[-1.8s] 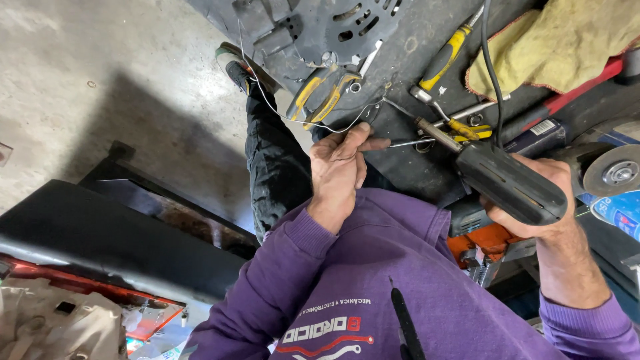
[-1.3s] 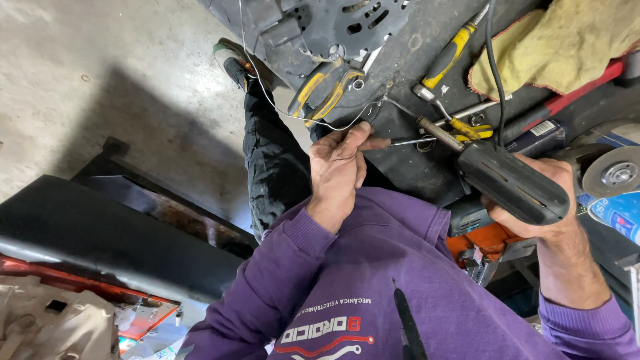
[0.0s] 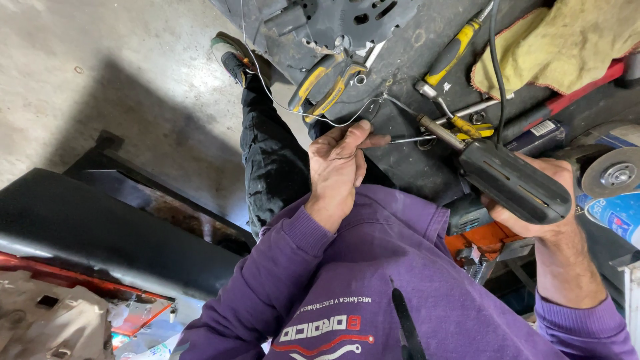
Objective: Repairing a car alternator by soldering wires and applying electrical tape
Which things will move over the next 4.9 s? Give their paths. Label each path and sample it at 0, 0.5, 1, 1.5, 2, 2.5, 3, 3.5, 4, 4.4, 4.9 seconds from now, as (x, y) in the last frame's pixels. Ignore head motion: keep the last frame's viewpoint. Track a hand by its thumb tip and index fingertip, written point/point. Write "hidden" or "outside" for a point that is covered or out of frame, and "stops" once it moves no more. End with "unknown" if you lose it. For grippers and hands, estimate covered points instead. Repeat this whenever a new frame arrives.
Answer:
right hand: (493, 196)/(487, 167) (493, 192)/(487, 166) (491, 194)/(487, 176) (491, 194)/(491, 179) (493, 191)/(492, 178) (491, 192)/(488, 177) (491, 195)/(499, 185) (486, 192)/(492, 186) (490, 189)/(492, 187) (487, 188)/(491, 185) (492, 189)/(498, 183)

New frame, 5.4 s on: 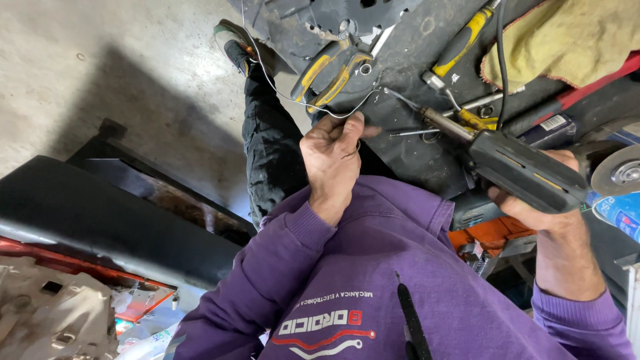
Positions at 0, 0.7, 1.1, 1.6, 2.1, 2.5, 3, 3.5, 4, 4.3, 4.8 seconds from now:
black soldering gun: (519, 169) (504, 161) (501, 162) (515, 172) (510, 171) (508, 169) (509, 169) (511, 169) (520, 169) stops
short wire with ring terminal: (364, 110) (364, 106) (363, 104) (366, 108) (364, 113) (362, 115) (364, 116) (367, 117) (372, 123) (373, 123) (361, 116)
left hand: (358, 113)/(363, 121) (357, 111)/(365, 126) (356, 110)/(360, 126) (359, 114)/(362, 130) (355, 118)/(359, 131) (354, 121)/(357, 133) (355, 122)/(361, 135) (358, 123)/(363, 135) (363, 131)/(368, 137) (363, 130)/(367, 140) (353, 121)/(357, 133)
right hand: (494, 183)/(501, 181) (487, 173)/(493, 169) (488, 177)/(491, 169) (501, 190)/(501, 171) (494, 187)/(504, 183) (489, 183)/(493, 180) (490, 183)/(488, 176) (492, 183)/(493, 177) (495, 184)/(494, 172) (496, 184)/(491, 173) (496, 186)/(499, 177)

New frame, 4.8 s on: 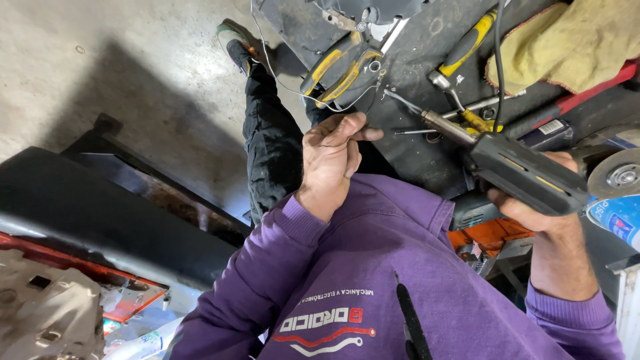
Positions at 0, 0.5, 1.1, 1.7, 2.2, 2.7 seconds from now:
right hand: (496, 185)/(500, 177) (495, 183)/(499, 174) (498, 180)/(500, 176) (497, 180)/(506, 178) (503, 180)/(513, 177) (499, 181)/(508, 174)

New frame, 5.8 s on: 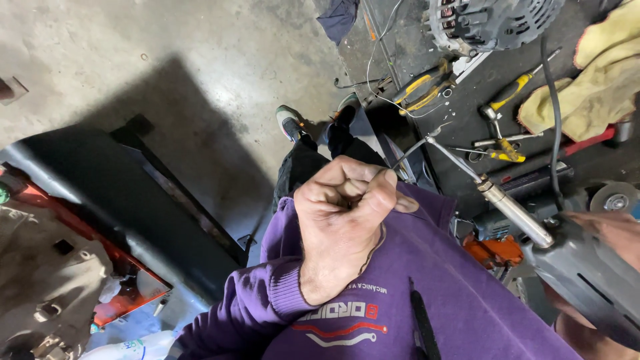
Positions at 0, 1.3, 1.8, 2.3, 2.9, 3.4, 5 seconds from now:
black soldering gun: hidden hidden (594, 271) (589, 268) (591, 265) (592, 264) (587, 260)

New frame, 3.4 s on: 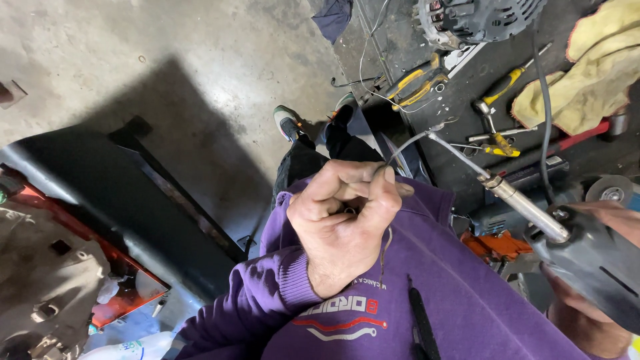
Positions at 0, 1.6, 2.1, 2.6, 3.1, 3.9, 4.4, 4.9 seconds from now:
black soldering gun: (594, 260) (589, 256) (589, 250) (581, 221) (546, 123) (542, 38) (542, 82) (540, 83)
short wire with ring terminal: (390, 160) (406, 163) (402, 157) (377, 143) (374, 145) (390, 149) (400, 130) (419, 121)
left hand: (391, 171)/(382, 186) (391, 169)/(394, 183) (388, 165)/(389, 182) (366, 151)/(377, 167) (359, 155)/(364, 168) (378, 159)/(383, 174) (387, 137)/(395, 155) (411, 126)/(411, 150)
right hand: (552, 279)/(558, 237) (540, 263)/(553, 237) (550, 255)/(593, 210) (572, 243)/(589, 190) (574, 149)/(585, 106) (590, 51)/(578, 14) (590, 82)/(564, 58) (582, 99)/(572, 39)

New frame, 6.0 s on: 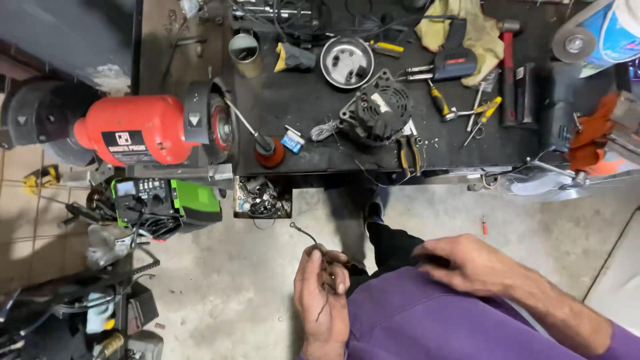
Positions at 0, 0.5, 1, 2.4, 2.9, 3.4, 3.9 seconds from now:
short wire with ring terminal: (315, 242) (364, 212) (368, 200) outside outside outside outside
left hand: (316, 255)/(328, 254) (364, 221)/(376, 214) (375, 208)/(377, 210) outside outside outside outside
right hand: (424, 270)/(419, 261) (392, 254)/(388, 236) (473, 103)/(482, 99) outside/(425, 356) outside outside outside

